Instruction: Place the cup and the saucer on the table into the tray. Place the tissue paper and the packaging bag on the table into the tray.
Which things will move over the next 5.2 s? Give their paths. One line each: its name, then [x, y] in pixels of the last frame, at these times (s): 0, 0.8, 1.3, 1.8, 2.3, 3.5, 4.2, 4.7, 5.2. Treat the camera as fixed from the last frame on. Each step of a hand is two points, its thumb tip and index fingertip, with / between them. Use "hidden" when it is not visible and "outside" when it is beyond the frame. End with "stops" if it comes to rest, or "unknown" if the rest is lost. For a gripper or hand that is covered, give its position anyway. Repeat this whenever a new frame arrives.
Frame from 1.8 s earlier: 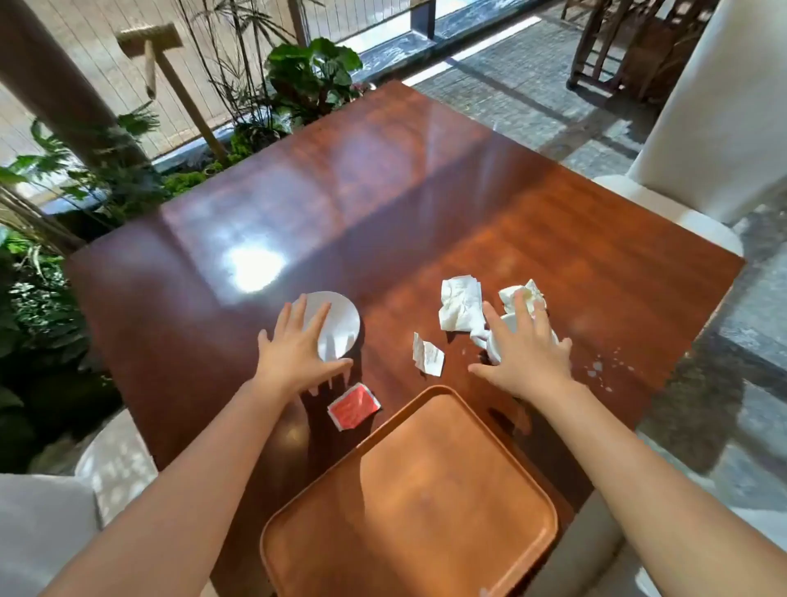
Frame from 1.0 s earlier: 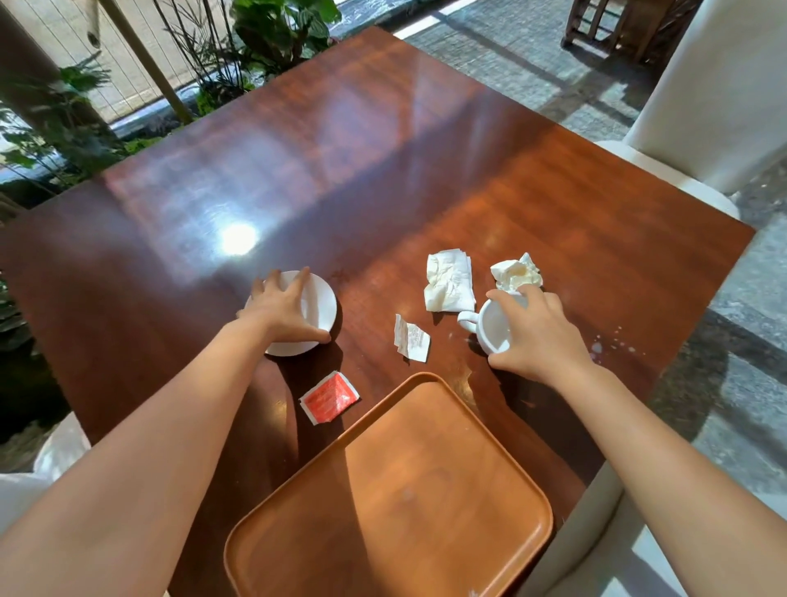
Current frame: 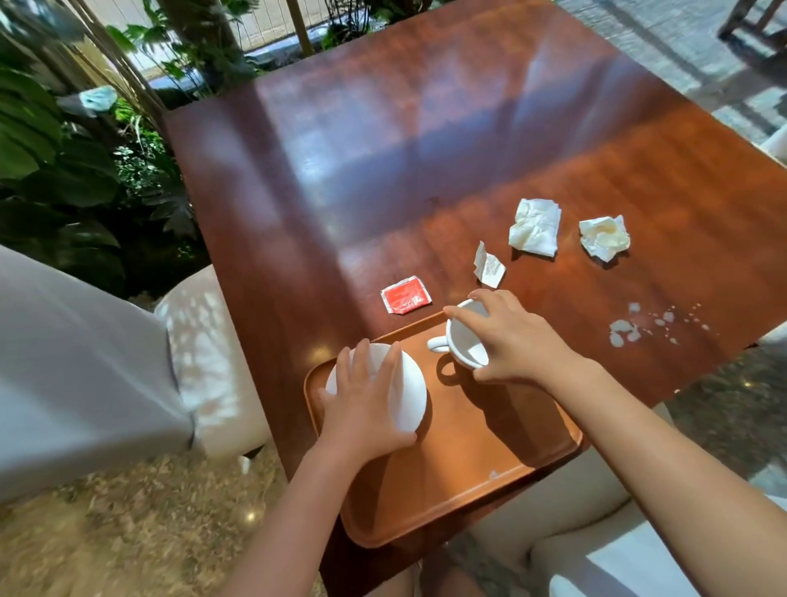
folded white tissue: [535, 227] [535, 227] [543, 226] [540, 235] [559, 292] [479, 431] stops
crumpled stained tissue: [604, 238] [604, 238] [592, 236] [587, 238] [564, 333] [535, 396] stops
left hand: [416, 432]/[399, 343] [439, 309]/[435, 283] [533, 235]/[552, 207] [526, 237]/[539, 235] [553, 328]/[566, 297] [454, 373]/[457, 354] [393, 301]/[405, 282] [400, 292]/[400, 289] [401, 299]/[402, 294]
right hand: [472, 368]/[448, 302] [512, 300]/[514, 272] [609, 244]/[601, 218] [607, 242]/[601, 233] [585, 355]/[576, 339] [574, 344]/[564, 334] [503, 275]/[475, 256] [487, 269]/[487, 266] [483, 259]/[480, 255]

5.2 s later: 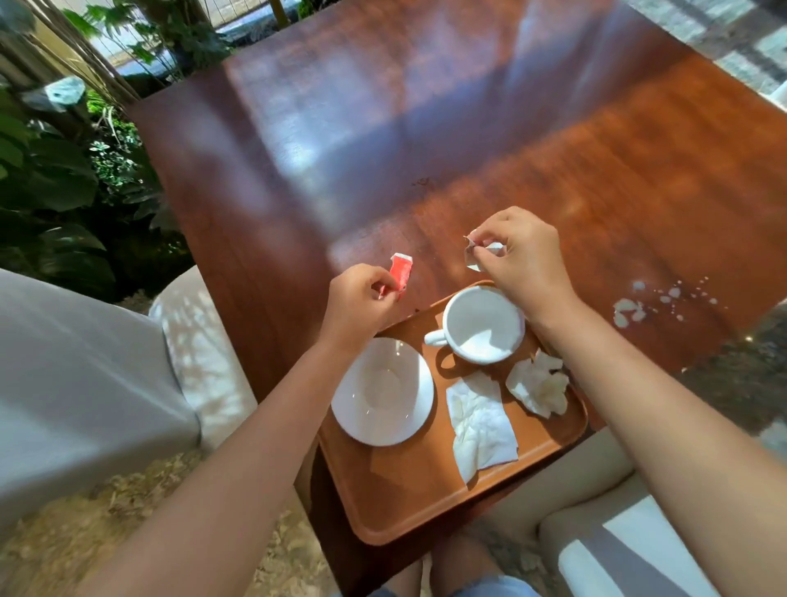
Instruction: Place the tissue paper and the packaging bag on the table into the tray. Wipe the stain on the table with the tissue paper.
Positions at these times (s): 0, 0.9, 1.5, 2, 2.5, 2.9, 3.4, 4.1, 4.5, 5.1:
folded white tissue: [481, 425] [481, 425] [481, 425] [481, 425] [481, 425] [481, 425] [418, 283] [697, 273] [706, 279] [629, 285]
red packet: [397, 273] [396, 453] [346, 321] stops
white printed packet: [483, 254] [419, 449] [386, 315] stops
orange tray: [440, 406] [440, 406] [439, 395] [418, 346] [391, 279] stops
left hand: [393, 293]/[394, 287] [390, 483]/[387, 472] [403, 535]/[401, 526] [379, 468]/[379, 466] [353, 377]/[353, 377] [358, 367]/[360, 361] [493, 409]/[485, 362] [532, 386]/[519, 330] stops
right hand: [477, 247]/[473, 243] [426, 466]/[424, 461] [510, 484]/[505, 458] [482, 423]/[477, 403] [448, 342]/[443, 324] [445, 313]/[450, 310] [427, 301]/[410, 277] [715, 281]/[712, 261] [721, 280]/[730, 249] [623, 303]/[616, 265]

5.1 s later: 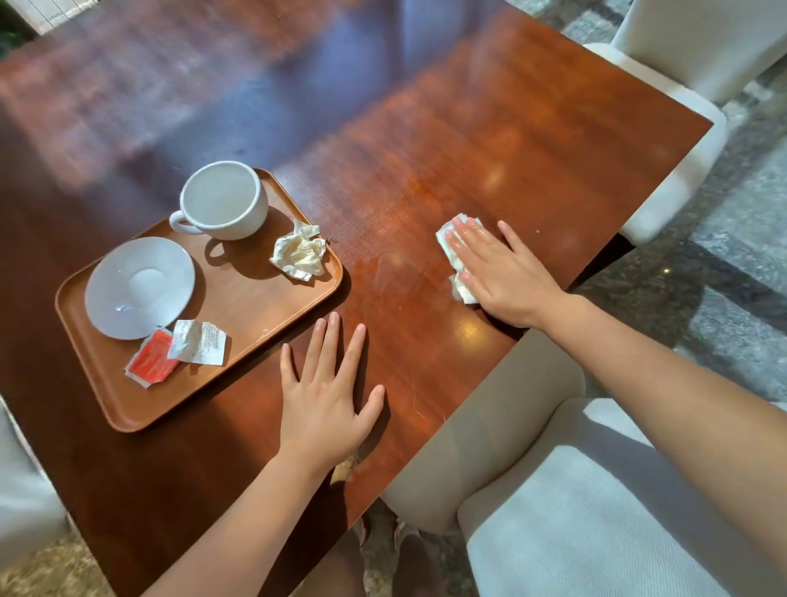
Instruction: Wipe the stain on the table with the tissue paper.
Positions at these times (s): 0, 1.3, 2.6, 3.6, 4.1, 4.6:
folded white tissue: [459, 256] [444, 312] [469, 412] [442, 399] [422, 403] [430, 326]
left hand: [378, 381]/[358, 323] [380, 380]/[357, 323] [380, 379]/[358, 322] [380, 381]/[356, 322] [378, 381]/[356, 324] [360, 396]/[342, 339]
right hand: [461, 275]/[448, 236] [461, 335]/[439, 305] [495, 418]/[478, 421] [471, 401]/[456, 396] [449, 417]/[437, 420] [433, 329]/[419, 314]

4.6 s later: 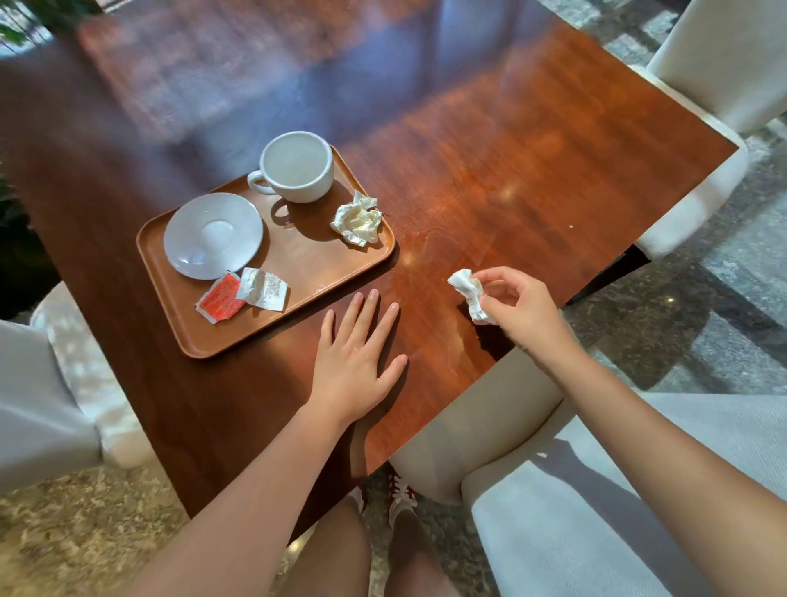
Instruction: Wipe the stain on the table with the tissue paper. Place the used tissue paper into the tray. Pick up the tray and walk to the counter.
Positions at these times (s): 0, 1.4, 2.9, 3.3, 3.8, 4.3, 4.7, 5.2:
folded white tissue: [471, 295] [302, 251] outside stops
orange tray: [266, 249] [266, 249] [272, 261] [236, 260] [77, 282] outside outside hidden
left hand: [402, 349]/[390, 299] [328, 374]/[319, 328] [144, 299]/[142, 290] [92, 303]/[89, 291] outside outside unknown
right hand: [476, 295]/[465, 281] [334, 256]/[326, 242] [369, 216]/[359, 206] [337, 218]/[328, 205] [202, 186]/[181, 171] outside outside unknown

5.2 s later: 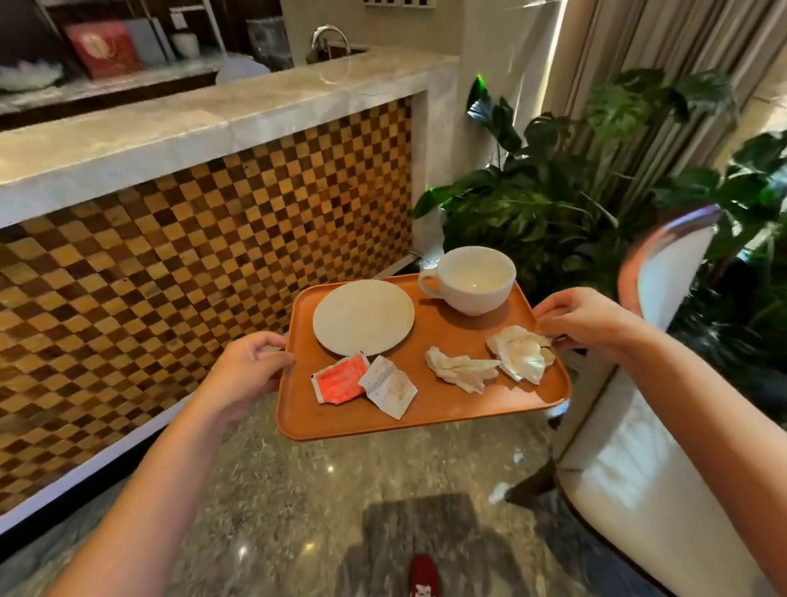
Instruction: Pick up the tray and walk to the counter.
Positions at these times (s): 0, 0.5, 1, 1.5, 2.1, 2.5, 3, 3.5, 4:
orange tray: [421, 352] [357, 211] [329, 135] [325, 86] [314, 70] [315, 77] [319, 83] stops
left hand: [293, 348]/[298, 340] [270, 217]/[272, 214] [257, 132]/[260, 128] [266, 88]/[266, 83] [263, 71]/[264, 65] [270, 77]/[271, 76] [274, 83]/[276, 81] [277, 88]/[274, 88] [277, 86]/[273, 87]
right hand: [530, 325]/[523, 319] [430, 191]/[425, 186] [390, 119]/[385, 116] [375, 73]/[372, 70] [353, 58]/[350, 57] [349, 63]/[347, 61] [353, 70]/[350, 71] stops

